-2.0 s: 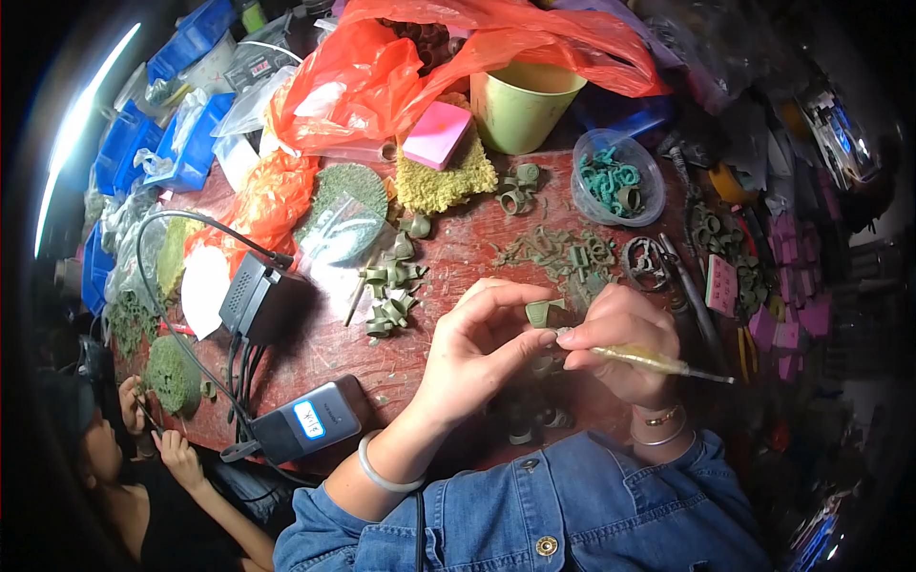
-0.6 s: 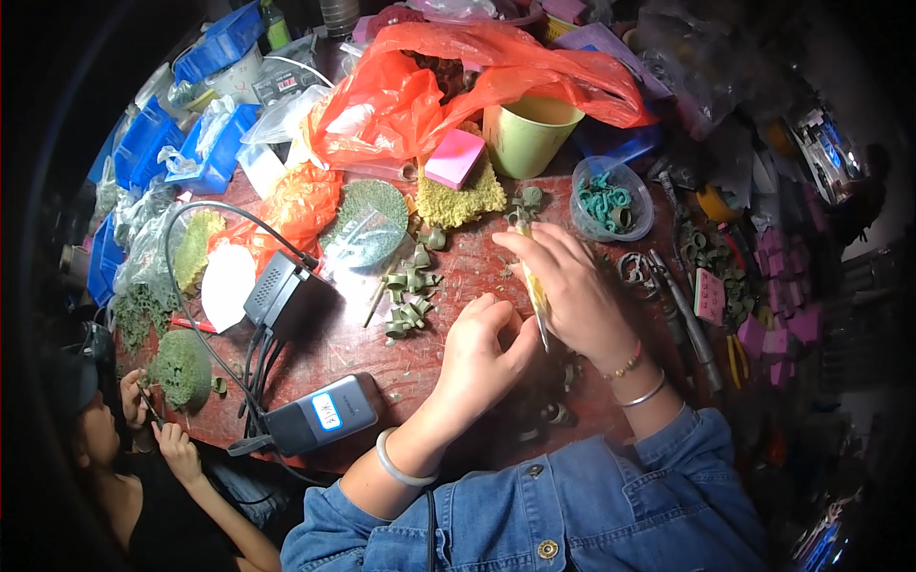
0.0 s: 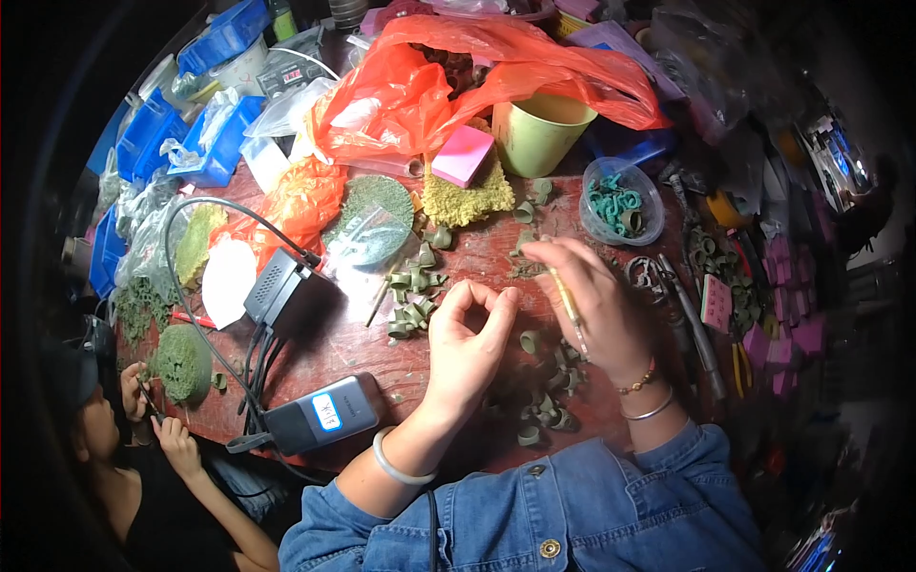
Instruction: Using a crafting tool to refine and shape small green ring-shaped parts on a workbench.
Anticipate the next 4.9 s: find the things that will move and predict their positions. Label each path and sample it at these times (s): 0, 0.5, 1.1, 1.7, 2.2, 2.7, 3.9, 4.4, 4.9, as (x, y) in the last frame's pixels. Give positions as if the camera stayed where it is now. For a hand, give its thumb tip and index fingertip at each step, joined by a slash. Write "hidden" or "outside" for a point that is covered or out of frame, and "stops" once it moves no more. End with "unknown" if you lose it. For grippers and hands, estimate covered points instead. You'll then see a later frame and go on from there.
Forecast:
yellow-handled craft knife: (567, 300) (635, 303) (622, 326) (625, 329) (629, 308) (642, 304) (638, 305) (639, 309) (638, 297)
green ring-shaped part: (530, 263) (549, 267) (523, 291) (522, 291) (529, 295) (531, 300) (535, 296) (536, 298) (540, 306)
left hand: (511, 295)/(497, 316) (539, 316)/(519, 278) (527, 318)/(516, 272) (513, 312)/(518, 272) (514, 310)/(525, 274) (541, 323)/(535, 282) (533, 326)/(531, 288) (535, 324)/(532, 286) (543, 334)/(537, 290)
right hand: (548, 278)/(536, 244) (605, 279)/(579, 254) (573, 328)/(581, 301) (571, 323)/(584, 300) (578, 300)/(588, 278) (595, 305)/(602, 288) (590, 315)/(594, 304) (585, 314)/(590, 300) (597, 307)/(591, 296)

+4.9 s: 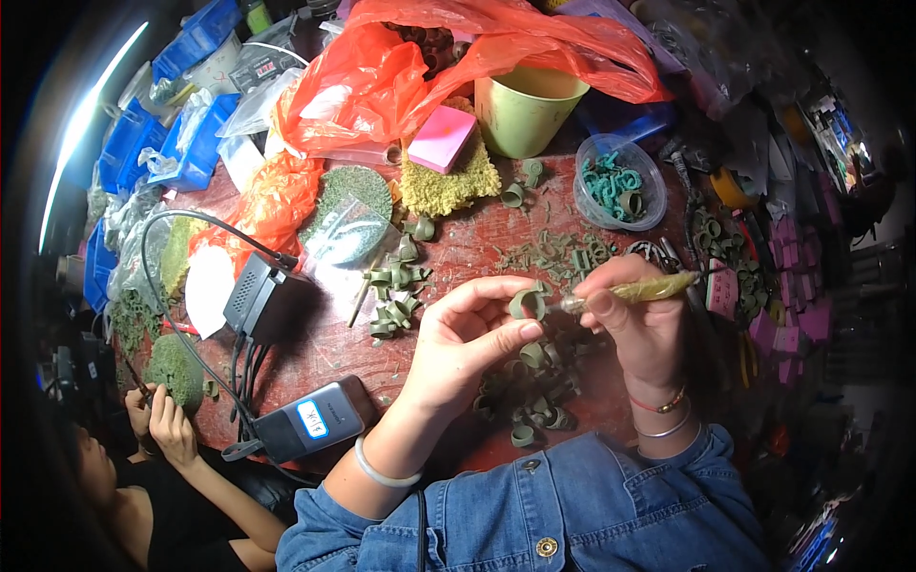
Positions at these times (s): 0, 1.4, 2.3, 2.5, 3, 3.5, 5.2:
yellow-handled craft knife: (637, 292) (599, 304) (539, 264) (532, 261) (613, 317) (631, 317) (637, 315)
green ring-shaped part: (514, 194) (514, 194) (514, 194) (514, 194) (510, 270) (516, 288) (527, 306)
left hand: (532, 332)/(526, 283) (532, 326)/(524, 279) (537, 325)/(522, 326) (535, 323)/(516, 331) (519, 297)/(483, 254) (506, 302)/(507, 264) (509, 311)/(535, 285)
right hand: (591, 304)/(585, 291) (557, 310)/(554, 282) (515, 257)/(506, 220) (514, 246)/(503, 211) (573, 307)/(550, 262) (624, 321)/(591, 280) (597, 331)/(592, 310)

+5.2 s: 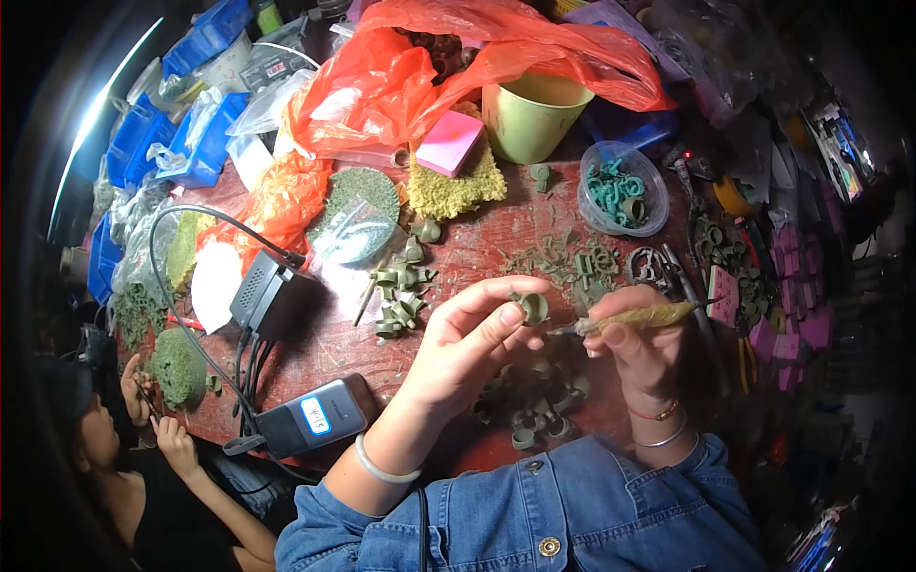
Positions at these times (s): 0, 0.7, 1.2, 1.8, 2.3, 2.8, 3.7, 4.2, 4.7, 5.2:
yellow-handled craft knife: (637, 319) (628, 316) (621, 322) (613, 327) (612, 325) (644, 315) (649, 310) (639, 308) stops
green ring-shaped part: (530, 307) (525, 308) (526, 308) (519, 299) (520, 299) (531, 302) (551, 334) (556, 346) stops
left hand: (511, 313)/(537, 288) (499, 311)/(532, 282) (498, 311)/(529, 282) (494, 304)/(523, 274) (493, 303)/(524, 272) (535, 331)/(523, 285) (525, 324)/(544, 319) (532, 330)/(547, 329) (531, 341)/(551, 331) (529, 343)/(554, 330)
right hand: (598, 333)/(593, 313) (595, 333)/(581, 309) (586, 334)/(575, 310) (574, 341)/(564, 311) (574, 339)/(566, 312) (598, 321)/(601, 295) (622, 324)/(607, 308) (597, 325)/(588, 323) (625, 315)/(602, 317) (624, 328)/(598, 316)

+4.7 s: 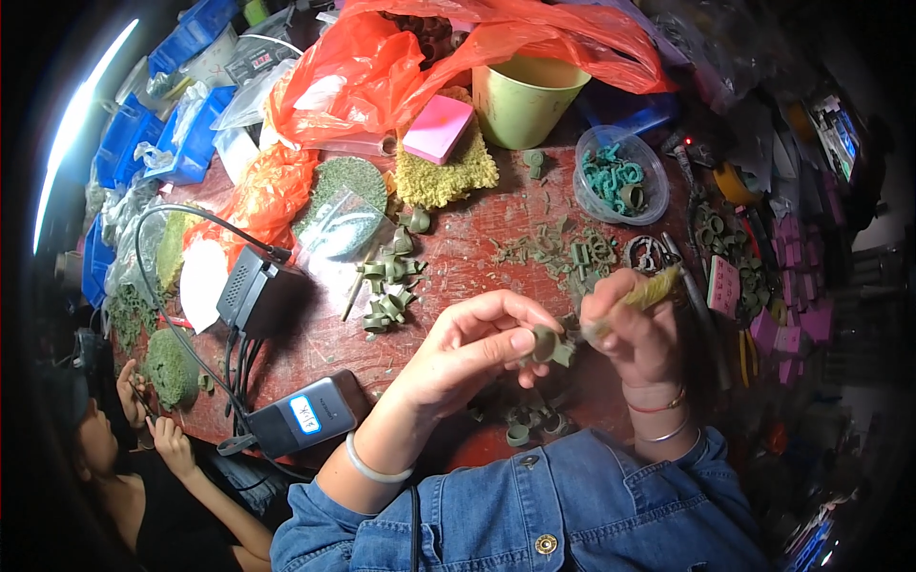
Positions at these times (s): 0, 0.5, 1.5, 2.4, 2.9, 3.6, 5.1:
yellow-handled craft knife: (638, 299) (635, 302) (638, 296) (636, 333) (600, 317) (582, 290) (622, 333)
green ring-shaped part: (551, 346) (549, 349) (548, 335) (539, 307) (535, 307) hidden hidden
green ring-shaped part: (534, 162) (534, 162) (534, 162) (534, 162) (534, 162) (534, 162) (510, 286)
left hand: (526, 335)/(547, 325) (524, 338)/(550, 323) (522, 331)/(544, 313) (527, 336)/(527, 285) (532, 338)/(525, 267) (546, 368)/(542, 362) (514, 315)/(496, 263)
right hand: (626, 309)/(601, 310) (624, 323)/(597, 309) (653, 297)/(615, 304) (576, 340)/(579, 325) (562, 318)/(568, 287) (554, 261)/(552, 239) (566, 327)/(576, 291)

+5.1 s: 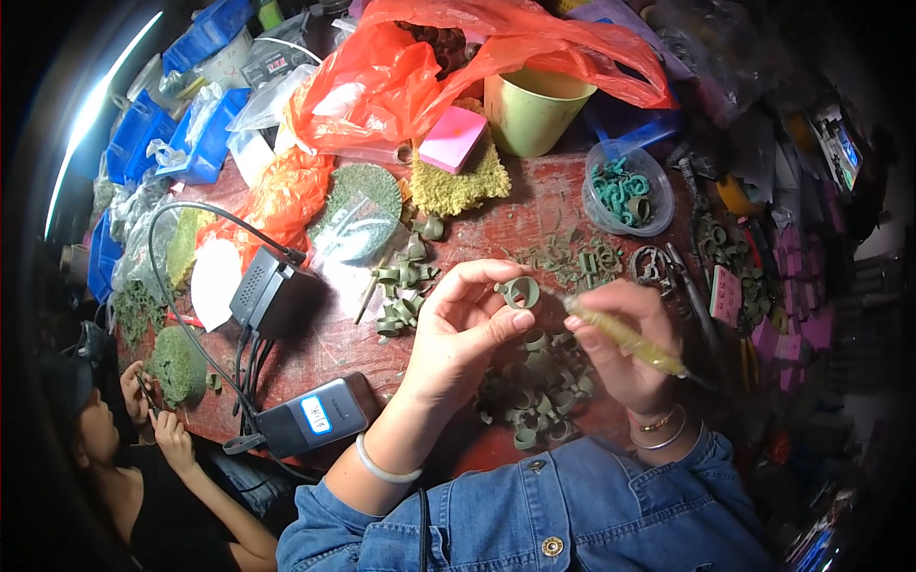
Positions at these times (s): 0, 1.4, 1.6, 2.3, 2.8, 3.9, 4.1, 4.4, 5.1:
yellow-handled craft knife: (627, 337) (635, 322) (643, 315) (639, 324) (640, 317) (633, 296) (634, 293) (645, 282) (642, 289)
green ring-shaped part: (520, 293) (524, 297) (525, 303) (537, 302) (538, 303) (540, 337) (541, 334) (526, 306) (530, 299)
left hand: (524, 320)/(507, 270) (516, 317)/(527, 274) (531, 324)/(533, 278) (526, 327)/(527, 285) (527, 319)/(535, 281) (518, 312)/(539, 319) (518, 311)/(539, 317) (491, 292)/(517, 296) (534, 325)/(525, 281)
right hand: (574, 332)/(584, 297) (575, 318)/(588, 293) (591, 310)/(602, 286) (580, 322)/(591, 303) (578, 318)/(590, 299) (603, 308)/(586, 306) (609, 299)/(586, 300) (629, 273)/(605, 268) (613, 282)/(598, 267)

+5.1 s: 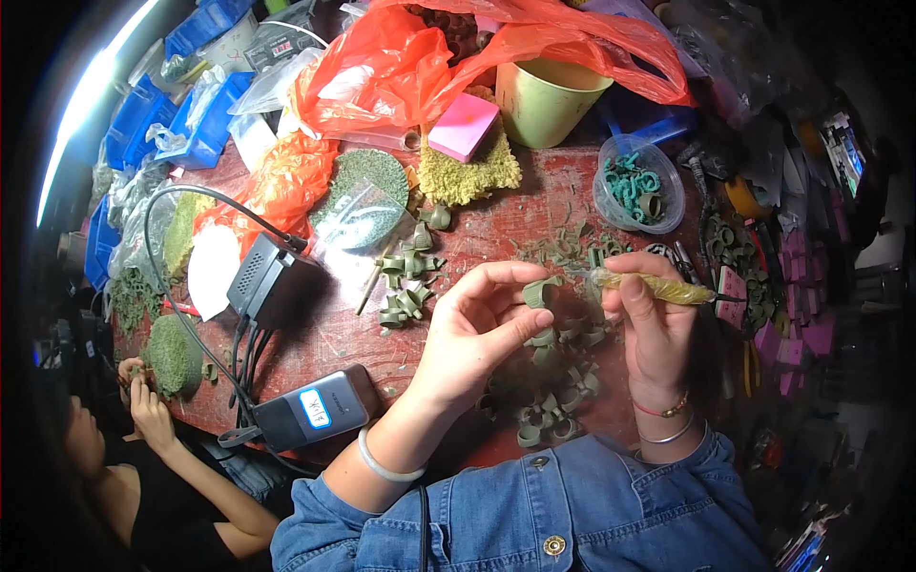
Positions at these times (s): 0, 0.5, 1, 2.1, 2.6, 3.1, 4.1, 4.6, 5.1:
yellow-handled craft knife: (655, 287) (636, 282) (478, 231) (644, 328) (646, 330) (654, 331) (652, 325) (651, 326) (681, 327)
green ring-shaped part: (437, 216) (437, 216) hidden (535, 290) (539, 296) (538, 300) (545, 296) stops
left hand: (543, 320)/(536, 275) (567, 343)/(555, 330) (514, 291)/(515, 316) (536, 314)/(527, 258) (528, 316)/(542, 270) (520, 314)/(544, 274) (544, 325)/(537, 280) (546, 325)/(544, 280) (528, 315)/(546, 285)
right hand: (627, 279)/(611, 263) (597, 269)/(580, 251) (449, 233)/(432, 204) (596, 330)/(604, 292) (585, 330)/(596, 300) (591, 330)/(605, 303) (596, 332)/(602, 307) (587, 327)/(599, 303) (618, 316)/(630, 291)

